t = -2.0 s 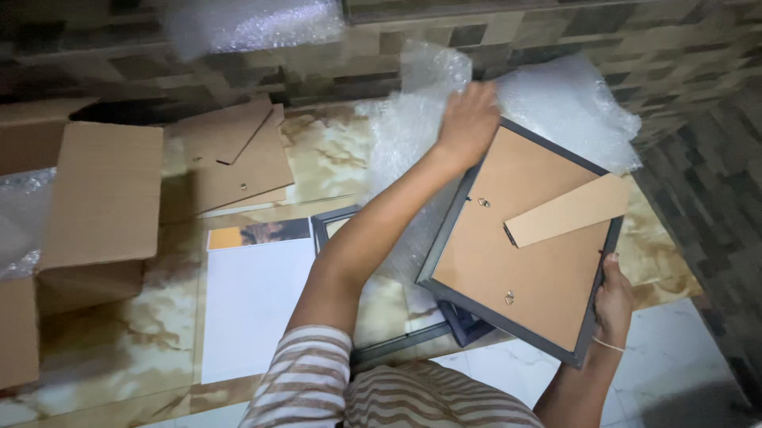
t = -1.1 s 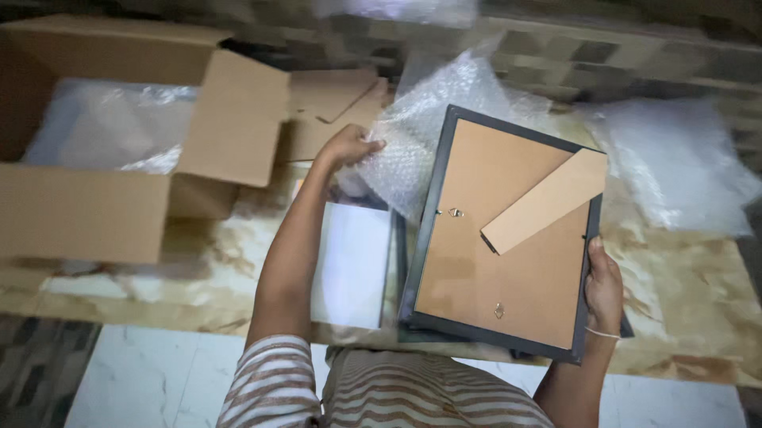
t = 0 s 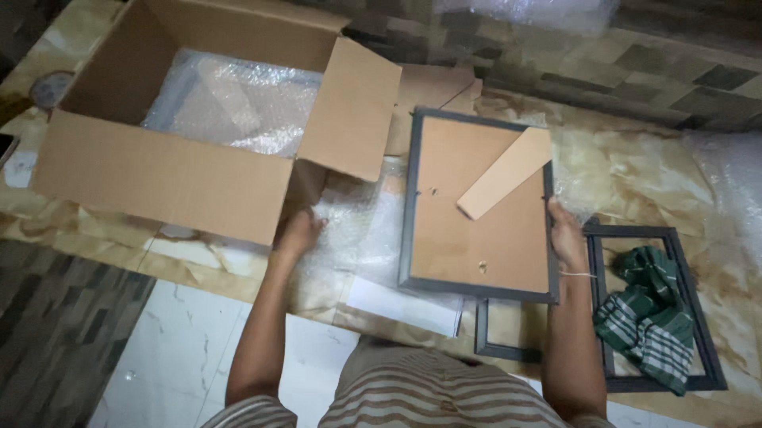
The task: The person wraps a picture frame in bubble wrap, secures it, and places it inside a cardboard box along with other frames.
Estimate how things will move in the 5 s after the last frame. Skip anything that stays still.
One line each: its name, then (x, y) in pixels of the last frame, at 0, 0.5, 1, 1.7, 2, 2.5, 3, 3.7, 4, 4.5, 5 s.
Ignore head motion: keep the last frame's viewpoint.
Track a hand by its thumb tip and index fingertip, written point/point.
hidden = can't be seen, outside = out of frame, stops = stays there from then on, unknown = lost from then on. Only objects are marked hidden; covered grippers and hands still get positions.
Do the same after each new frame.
dark picture frame with cardboard back and stand: (481, 204) (465, 210) (457, 209) (483, 200) (503, 212) (529, 206) (608, 175) (609, 176) (560, 186) (484, 205) (450, 216)
bubble wrap sheet: (375, 226) (361, 219) (366, 217) (603, 237) (629, 241) (633, 244) (515, 241) (494, 176) (450, 196) (564, 229) (485, 224)
left hand: (329, 222)/(325, 218) (392, 203)/(401, 212) (383, 206)/(395, 223) (409, 180)/(407, 204) (428, 186)/(426, 211) (446, 181)/(453, 200) (442, 176)/(427, 174) (456, 150)/(443, 156) (394, 185)/(386, 182) (438, 146)/(440, 142) (456, 207)/(457, 201)
right hand: (554, 195)/(538, 200) (535, 191)/(520, 198) (560, 167)/(547, 180) (704, 273)/(702, 286) (724, 260)/(728, 261) (613, 233)/(590, 249) (697, 221)/(668, 236) (694, 224)/(670, 229) (646, 219)/(625, 225) (551, 215)/(534, 229) (516, 224)/(500, 238)

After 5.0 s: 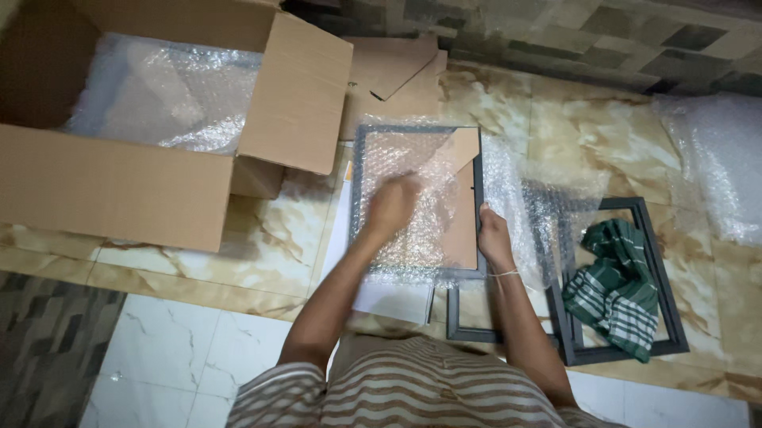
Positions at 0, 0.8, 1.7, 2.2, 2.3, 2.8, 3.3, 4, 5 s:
dark picture frame with cardboard back and stand: (419, 200) (410, 194) (406, 207) (412, 210) (410, 209) (405, 214) (407, 219) (412, 216) (420, 215)
bubble wrap sheet: (452, 208) (441, 195) (439, 196) (447, 213) (449, 213) (437, 215) (450, 223) (514, 219) (512, 231)
left hand: (420, 194)/(422, 187) (382, 173)/(355, 165) (353, 192)/(336, 183) (360, 188)/(355, 176) (356, 189)/(351, 178) (356, 190)/(351, 180) (365, 192)/(354, 185) (367, 190)/(345, 174) (444, 267)/(440, 231)
right hand: (486, 204)/(471, 220) (481, 200)/(471, 215) (512, 139)/(529, 130) (544, 166)/(546, 165) (535, 173)/(534, 173) (477, 226)/(511, 181) (546, 190)/(548, 187) (680, 245)/(692, 262) (475, 211)/(481, 218)

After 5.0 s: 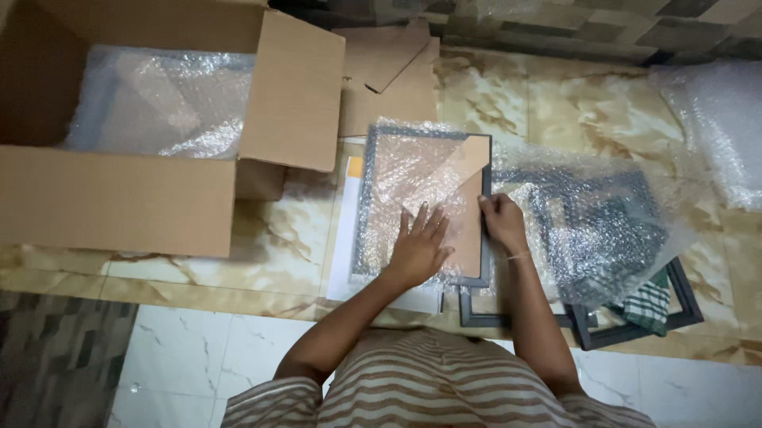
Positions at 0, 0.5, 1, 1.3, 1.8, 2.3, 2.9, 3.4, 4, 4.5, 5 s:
dark picture frame with cardboard back and stand: (425, 204) (437, 208) (438, 207) (445, 208) (460, 209) (460, 210) (456, 207) (455, 206) (457, 202) (449, 204) (453, 207)
bubble wrap sheet: (518, 214) (528, 220) (539, 219) (545, 218) (554, 221) (557, 221) (552, 223) (544, 220) (539, 222) (522, 221) (540, 219)
left hand: (453, 255)/(446, 219) (472, 251)/(472, 228) (478, 236)/(484, 215) (472, 222)/(477, 201) (512, 229)/(518, 205) (529, 235)/(536, 221) (464, 204)/(459, 183) (469, 196)/(465, 178) (532, 196)/(530, 191) (530, 206)/(524, 202) (539, 205)/(527, 208)
right hand: (479, 197)/(486, 204) (499, 198)/(495, 201) (499, 203)/(493, 202) (511, 199)/(505, 197) (525, 202)/(519, 198) (530, 202)/(519, 195) (517, 199)/(513, 208) (524, 198)/(521, 198) (509, 206)/(513, 203) (668, 218)/(683, 217) (686, 219)/(684, 216)

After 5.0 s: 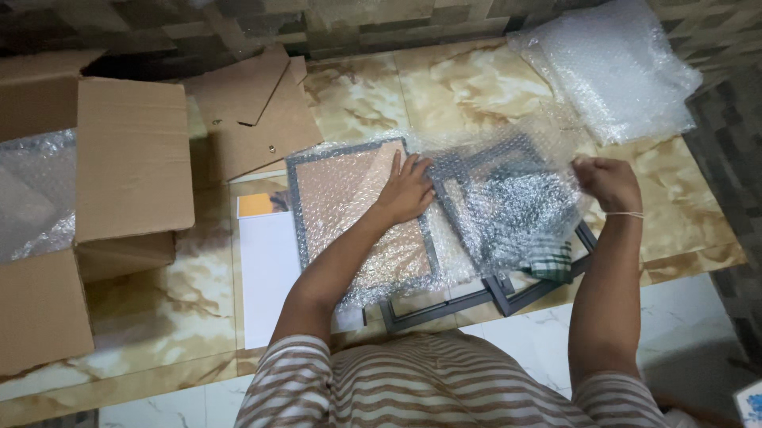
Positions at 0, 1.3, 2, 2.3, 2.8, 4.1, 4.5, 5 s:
dark picture frame with cardboard back and stand: (361, 218) (350, 229) (350, 229) (350, 229) (357, 220) (413, 196) (412, 199) (387, 214)
bubble wrap sheet: (446, 204) (328, 232) (339, 224) (355, 219) (354, 216) (413, 191) (414, 193) (391, 211)
left hand: (435, 194)/(430, 198) (305, 151)/(320, 161) (306, 164)/(306, 170) (298, 177)/(295, 171) (282, 218)/(278, 216) (336, 184)/(331, 185) (337, 184)/(337, 182) (313, 196)/(320, 203)
right hand: (571, 169)/(570, 166) (314, 161)/(313, 165) (289, 192)/(289, 164) (388, 162)/(387, 141) (410, 195)/(411, 200) (490, 172)/(479, 184) (489, 173)/(479, 188) (463, 184)/(461, 195)

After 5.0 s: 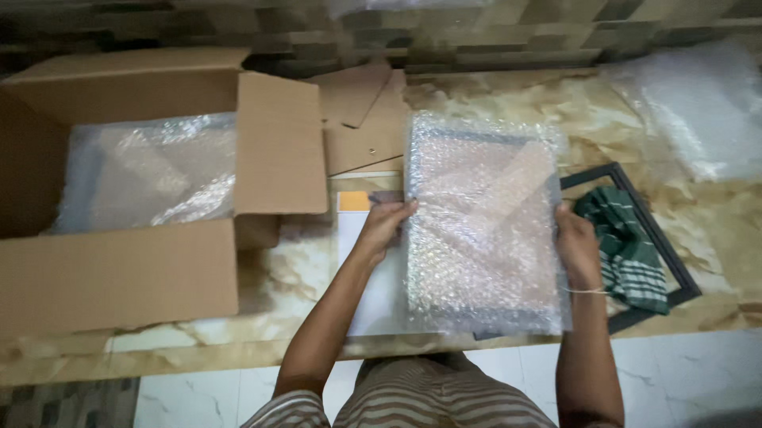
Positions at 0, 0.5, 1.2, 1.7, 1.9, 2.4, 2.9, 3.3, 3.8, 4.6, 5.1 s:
dark picture frame with cardboard back and stand: (485, 226) (405, 206) (167, 200) (91, 163) (99, 165) (116, 168) (160, 177) (124, 178) (98, 168) (142, 178) (198, 189)
bubble wrap sheet: (485, 224) (409, 199) (206, 186) (135, 152) (137, 157) (146, 167) (177, 178) (147, 180) (116, 169) (158, 178) (213, 191)
left hand: (416, 201)/(417, 208) (330, 230)/(331, 243) (128, 248)/(142, 248) (86, 212)/(106, 204) (91, 215)/(106, 206) (85, 205)/(88, 195) (133, 214)/(163, 215) (80, 192)/(140, 187) (87, 206)/(135, 191) (157, 174)/(153, 152) (142, 143)/(135, 126)
right hand: (559, 206)/(551, 217) (492, 139)/(485, 167) (280, 135)/(266, 141) (207, 101)/(219, 105) (196, 93)/(211, 95) (220, 88)/(220, 78) (237, 125)/(220, 112) (204, 144)/(213, 133) (136, 221)/(114, 212) (146, 241)/(138, 248) (163, 138)/(167, 134)

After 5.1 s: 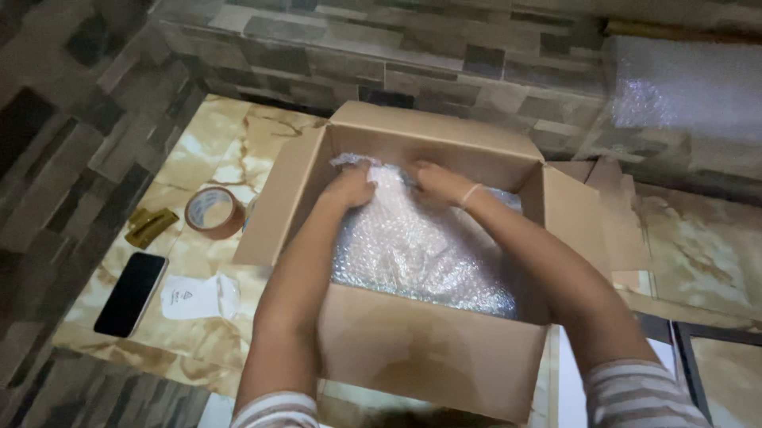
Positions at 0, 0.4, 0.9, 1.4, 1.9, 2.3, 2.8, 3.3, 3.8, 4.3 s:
left hand: (374, 182)/(366, 163) (375, 175)/(369, 162) (371, 164)/(372, 164) (369, 170)/(364, 170) (360, 163)/(358, 157) (363, 162)/(373, 151) (366, 166)/(370, 167) (367, 161)/(367, 169) (355, 173)/(353, 175) (363, 175)/(351, 160)
right hand: (410, 188)/(408, 183) (383, 184)/(395, 169) (374, 180)/(371, 165) (370, 176)/(371, 165) (362, 161)/(374, 159) (360, 166)/(377, 164) (360, 165)/(378, 166) (398, 171)/(388, 160) (508, 248)/(510, 235) (487, 227)/(492, 218)

